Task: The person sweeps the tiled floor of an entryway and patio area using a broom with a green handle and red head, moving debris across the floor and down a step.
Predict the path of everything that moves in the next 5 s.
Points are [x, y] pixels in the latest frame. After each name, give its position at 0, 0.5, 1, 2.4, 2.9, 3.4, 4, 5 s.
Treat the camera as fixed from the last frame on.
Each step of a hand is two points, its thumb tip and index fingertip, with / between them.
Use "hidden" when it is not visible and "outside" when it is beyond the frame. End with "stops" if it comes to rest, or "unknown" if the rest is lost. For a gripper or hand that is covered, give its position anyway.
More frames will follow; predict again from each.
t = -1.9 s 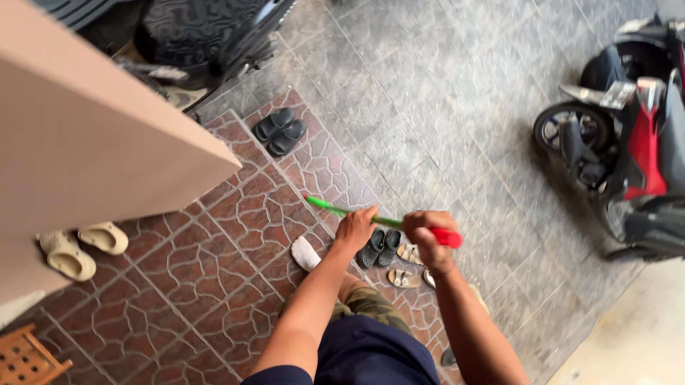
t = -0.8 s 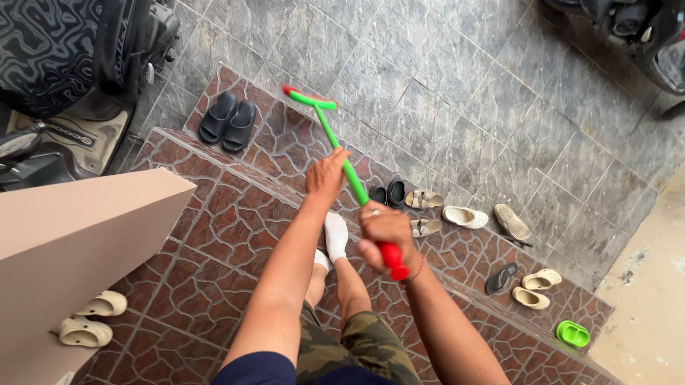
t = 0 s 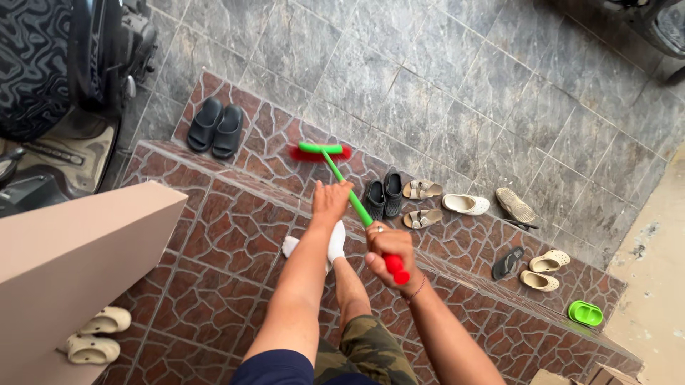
green and red broom: [356, 204] [353, 196] [289, 270] outside outside outside outside outside
left hand: [344, 190]/[349, 188] [350, 183]/[344, 172] [283, 233]/[279, 236] outside outside outside outside outside
right hand: [366, 255]/[382, 259] [414, 264]/[416, 273] [301, 347]/[342, 337] outside outside outside outside outside

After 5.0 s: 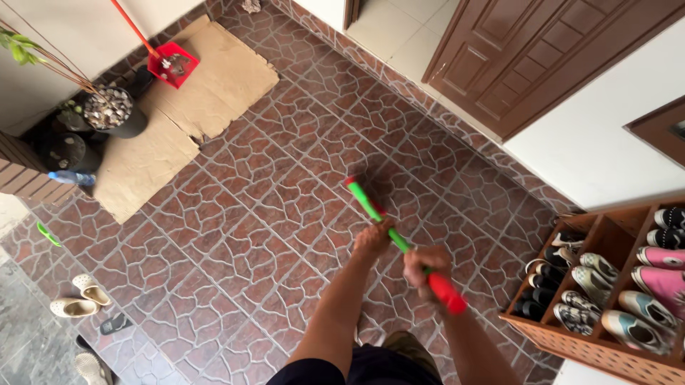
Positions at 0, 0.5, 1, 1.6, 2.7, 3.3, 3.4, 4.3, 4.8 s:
green and red broom: [397, 238] [321, 224] [387, 132] [402, 87] [381, 18] [323, 33] [314, 45] outside outside
left hand: [393, 230]/[392, 226] [316, 236]/[311, 235] [377, 154]/[375, 147] [390, 110]/[387, 104] [381, 38]/[380, 33] [319, 67]/[317, 62] [309, 81]/[306, 81] outside outside
right hand: [406, 265]/[422, 273] [369, 177]/[377, 194] [425, 97]/[434, 120] [436, 43]/[446, 60] outside outside outside outside outside

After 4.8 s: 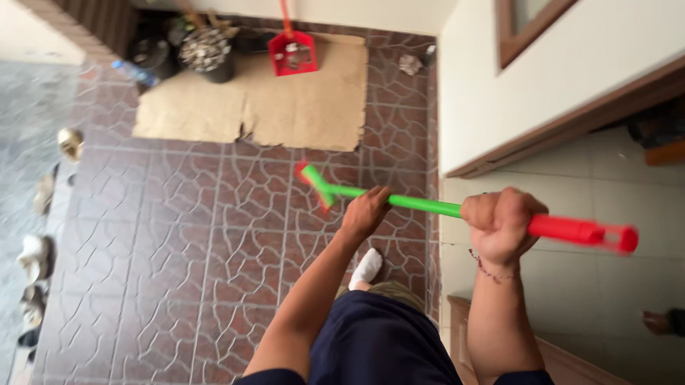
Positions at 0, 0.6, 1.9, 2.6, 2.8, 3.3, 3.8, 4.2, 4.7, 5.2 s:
green and red broom: [417, 204] [250, 255] [215, 246] outside outside outside outside outside outside outside
left hand: [389, 206]/[388, 196] [274, 252]/[274, 237] [235, 253]/[226, 248] outside outside outside outside outside outside outside
right hand: [514, 200]/[503, 226] [204, 293]/[228, 291] [175, 223]/[209, 225] outside outside outside outside outside outside outside

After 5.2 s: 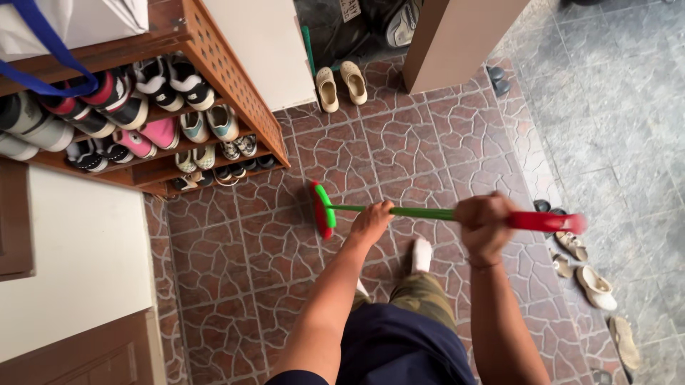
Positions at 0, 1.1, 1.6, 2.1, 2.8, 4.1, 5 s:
green and red broom: [412, 213] [510, 184] [470, 202] [498, 183] [540, 149] [576, 124] [632, 110]
left hand: [392, 214]/[390, 211] [472, 196]/[467, 195] [432, 219]/[430, 216] [470, 197]/[466, 195] [497, 174]/[489, 171] [552, 136]/[547, 139] [586, 127]/[580, 128]
right hand: [494, 193]/[490, 217] [627, 133]/[621, 154] [562, 156]/[552, 167] [560, 137]/[558, 156] [619, 106]/[605, 114] [633, 82]/[625, 105] outside

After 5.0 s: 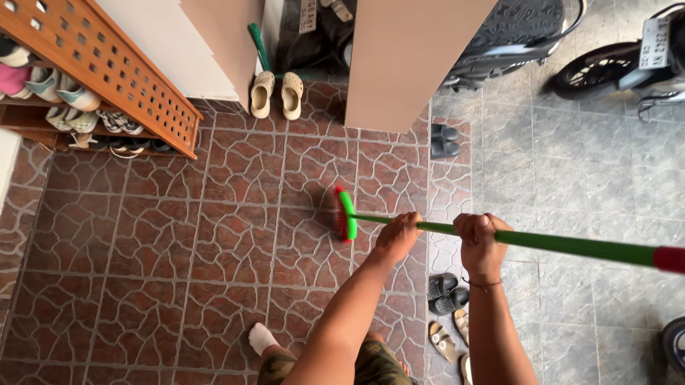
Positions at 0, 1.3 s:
green and red broom: [437, 228] [399, 240]
left hand: [419, 228]/[414, 226] [379, 235]/[381, 236]
right hand: [482, 216]/[480, 239] [431, 236]/[432, 258]

